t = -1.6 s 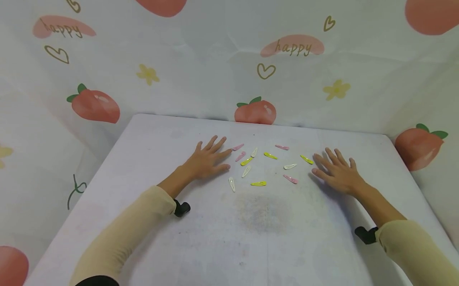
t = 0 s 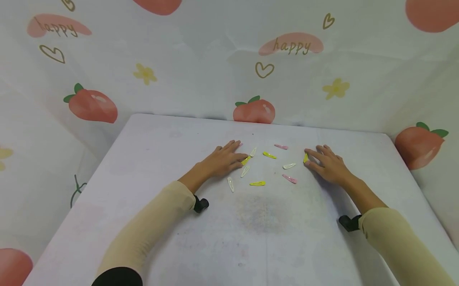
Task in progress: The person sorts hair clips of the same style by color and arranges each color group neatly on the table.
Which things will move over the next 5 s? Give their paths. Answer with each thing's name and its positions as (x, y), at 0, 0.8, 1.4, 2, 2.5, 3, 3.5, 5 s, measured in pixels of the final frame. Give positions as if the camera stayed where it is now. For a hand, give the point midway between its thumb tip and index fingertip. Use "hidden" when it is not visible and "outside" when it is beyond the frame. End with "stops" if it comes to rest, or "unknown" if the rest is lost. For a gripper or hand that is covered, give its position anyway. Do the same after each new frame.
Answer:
yellow hair clip: (246, 160) (245, 160) (233, 153) (193, 150) (186, 150) stops
left hand: (243, 161) (244, 161) (230, 155) (189, 151) (182, 150) (188, 148) (238, 179) (252, 185)

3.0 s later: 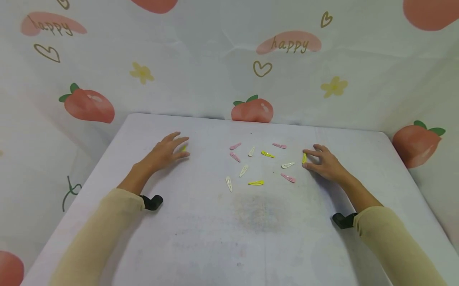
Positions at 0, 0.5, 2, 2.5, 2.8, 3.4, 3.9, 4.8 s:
yellow hair clip: (256, 183) (256, 183) (252, 182) (208, 157) (195, 151) (191, 151) stops
left hand: (186, 148) (236, 179) (251, 184) (207, 159) (193, 153) (188, 149) (230, 146) (262, 157)

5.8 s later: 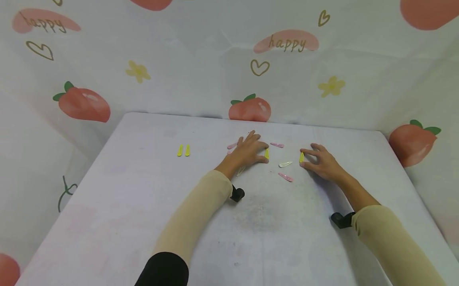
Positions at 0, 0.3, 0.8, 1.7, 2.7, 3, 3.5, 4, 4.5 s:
yellow hair clip: (267, 153) (265, 155) (230, 150) (195, 151) stops
yellow hair clip: hidden hidden hidden (302, 157) (220, 147) (207, 150) stops
left hand: (267, 155) (264, 156) (230, 151) (193, 152) stops

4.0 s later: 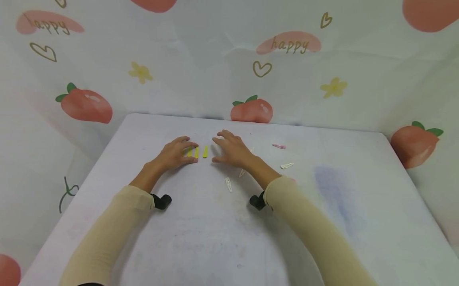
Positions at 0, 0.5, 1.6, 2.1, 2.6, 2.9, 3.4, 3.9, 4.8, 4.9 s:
pink hair clip: (235, 146) (235, 146) (235, 146) (235, 146) (236, 147) (236, 147) (236, 145) (236, 146) (197, 158) (191, 161)
left hand: (194, 153) (194, 154) (210, 150) (226, 151) (229, 152) (231, 151) (233, 147) (235, 147) (195, 159) (189, 162)
right hand: (210, 150) (261, 159) (290, 183) (287, 180) stops

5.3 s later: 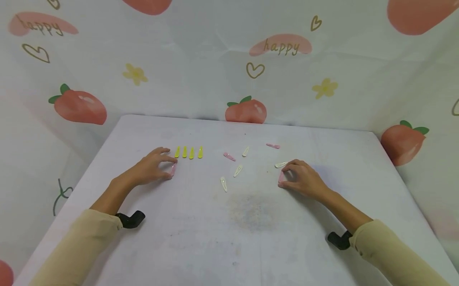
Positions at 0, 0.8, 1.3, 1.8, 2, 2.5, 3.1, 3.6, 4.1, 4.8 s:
pink hair clip: (229, 156) (229, 156) (229, 156) (231, 158) (231, 158) (230, 158) (221, 155) (186, 167) (180, 171) (180, 172)
pink hair clip: (281, 177) (281, 177) (281, 177) (281, 177) (282, 177) (281, 177) (281, 177) (281, 177) (281, 177) (225, 171)
left hand: (171, 170) (202, 159) (222, 158) (223, 163) (227, 159) (230, 159) (219, 158) (186, 170) (180, 174) (179, 174)
right hand: (280, 180) (280, 180) (280, 180) (280, 180) (280, 180) (280, 180) (280, 180) (280, 180) (279, 180) (222, 174)

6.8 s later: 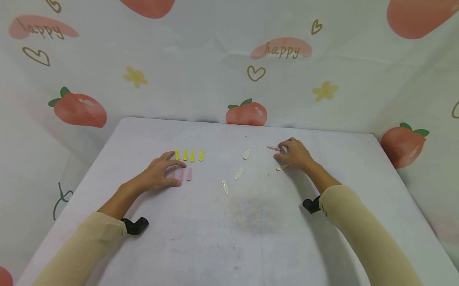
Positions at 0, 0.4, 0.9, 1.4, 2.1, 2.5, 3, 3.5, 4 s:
pink hair clip: (273, 148) (273, 148) (273, 147) (273, 149) (238, 157) (208, 167) (199, 171) stops
right hand: (275, 152) (275, 155) (273, 147) (272, 148) (236, 157) (203, 168) (194, 173) (211, 168) (272, 164)

